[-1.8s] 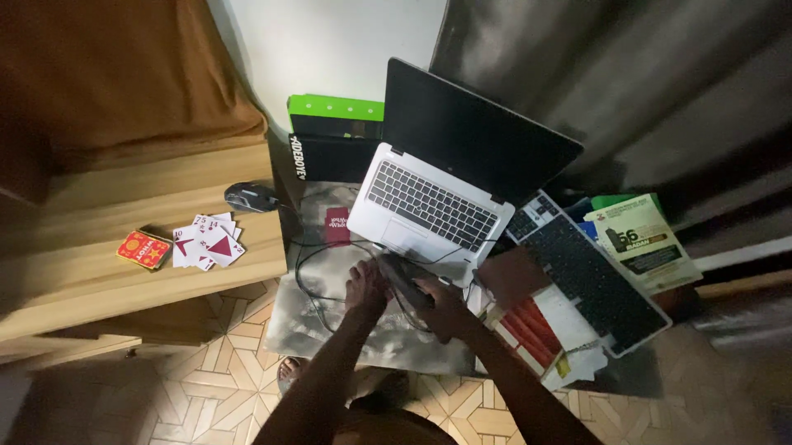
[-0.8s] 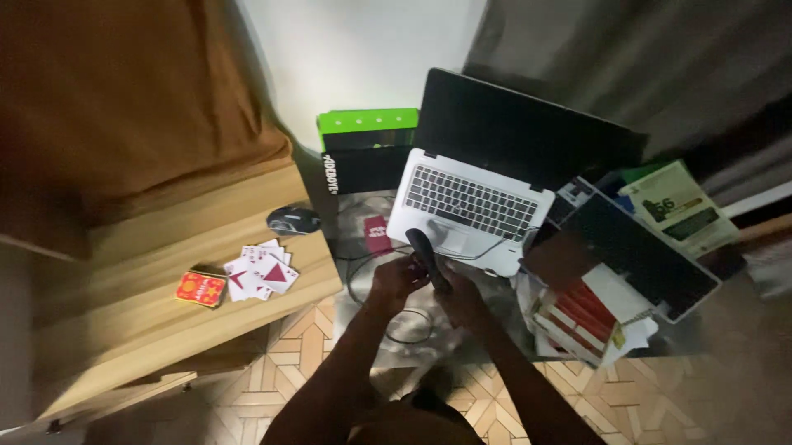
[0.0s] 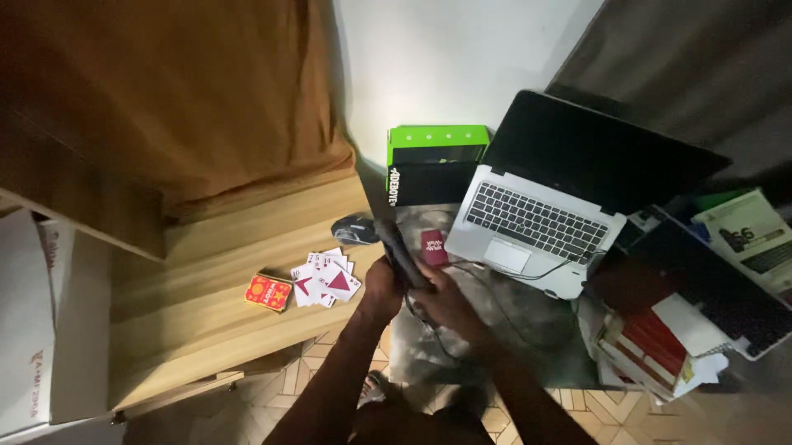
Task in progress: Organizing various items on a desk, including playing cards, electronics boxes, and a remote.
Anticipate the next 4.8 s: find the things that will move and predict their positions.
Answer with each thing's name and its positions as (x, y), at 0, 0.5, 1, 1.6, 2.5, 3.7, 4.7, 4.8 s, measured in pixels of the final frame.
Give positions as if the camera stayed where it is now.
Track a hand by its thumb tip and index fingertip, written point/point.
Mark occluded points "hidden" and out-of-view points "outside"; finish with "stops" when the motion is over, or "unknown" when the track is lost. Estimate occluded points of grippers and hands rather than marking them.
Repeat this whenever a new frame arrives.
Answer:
dark grey remote: (401, 256) (401, 263) (410, 289) (430, 311) (468, 261) (496, 279) (483, 280) (479, 280)
playing card with maroon circle: hidden hidden hidden (347, 284) (317, 269) stops
playing card with maroon cross: (432, 245) (432, 245) (432, 245) (432, 245) (432, 245) (425, 255) (436, 269) (441, 265)
left hand: (395, 260)/(405, 255) (379, 238)/(399, 236) (355, 257)/(385, 246) (330, 280)/(359, 267) (418, 250)/(415, 243) (434, 269)/(415, 236) (439, 267)/(429, 259) (439, 268)/(431, 261)
right hand: (417, 295)/(413, 269) (415, 292)/(406, 252) (434, 312)/(420, 291) (466, 325)/(432, 302) (475, 283)/(473, 253) (515, 300)/(499, 280) (491, 299)/(482, 271) (488, 299)/(480, 272)

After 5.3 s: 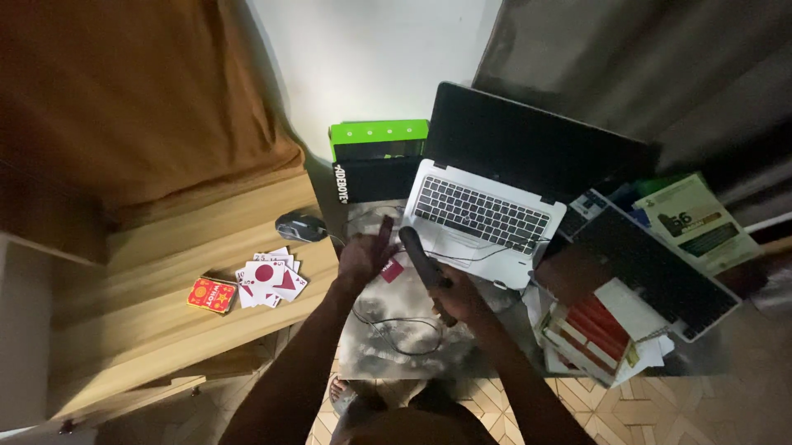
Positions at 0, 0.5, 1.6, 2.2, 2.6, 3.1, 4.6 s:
dark grey remote: (426, 269) (424, 238) (434, 215) (343, 282) (266, 283) (247, 287) (427, 250)
playing card with maroon cross: (385, 231) (410, 227) (399, 228) (308, 291) (263, 295) hidden (260, 280)
left hand: (396, 250)/(383, 249) (409, 237)/(414, 234) (358, 217)/(390, 194) (284, 244)/(297, 236) (244, 261)/(253, 266) (273, 273)/(258, 270) (409, 271)/(384, 243)
right hand: (429, 290)/(429, 265) (419, 259)/(425, 226) (433, 235)/(429, 222) (354, 296)/(348, 287) (299, 307)/(277, 274) (274, 322)/(255, 276) (439, 277)/(434, 251)

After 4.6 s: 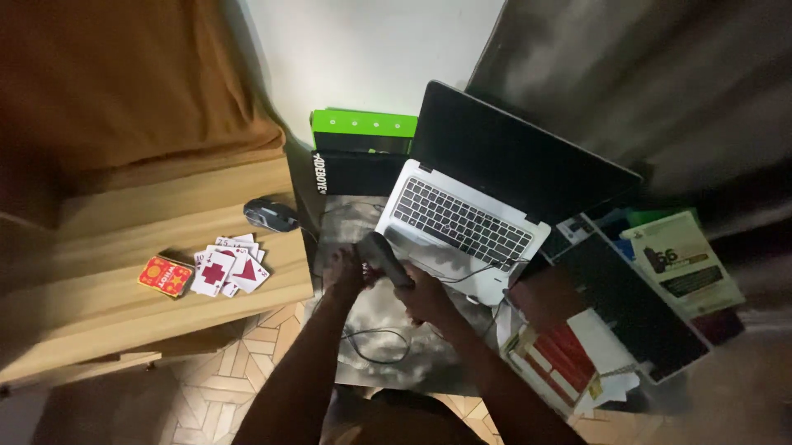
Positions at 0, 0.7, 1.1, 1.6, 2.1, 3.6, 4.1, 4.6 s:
dark grey remote: (387, 263) (391, 271) (389, 273) (390, 272) (387, 244) (373, 269) (410, 287) (419, 294)
maroon-backed playing card: hidden hidden hidden (364, 272) (350, 212) hidden hidden (317, 279)
left hand: (375, 278)/(353, 247) (372, 280)/(350, 251) (377, 279)/(357, 253) (368, 264)/(360, 263) (341, 212)/(344, 216) (351, 231)/(373, 225) (364, 235)/(394, 230) (318, 273)/(304, 270)
right hand: (395, 294)/(396, 265) (400, 301)/(403, 269) (397, 305)/(404, 275) (392, 301)/(397, 273) (380, 261)/(385, 247) (376, 311)/(376, 298) (418, 325)/(408, 294) (439, 316)/(436, 281)

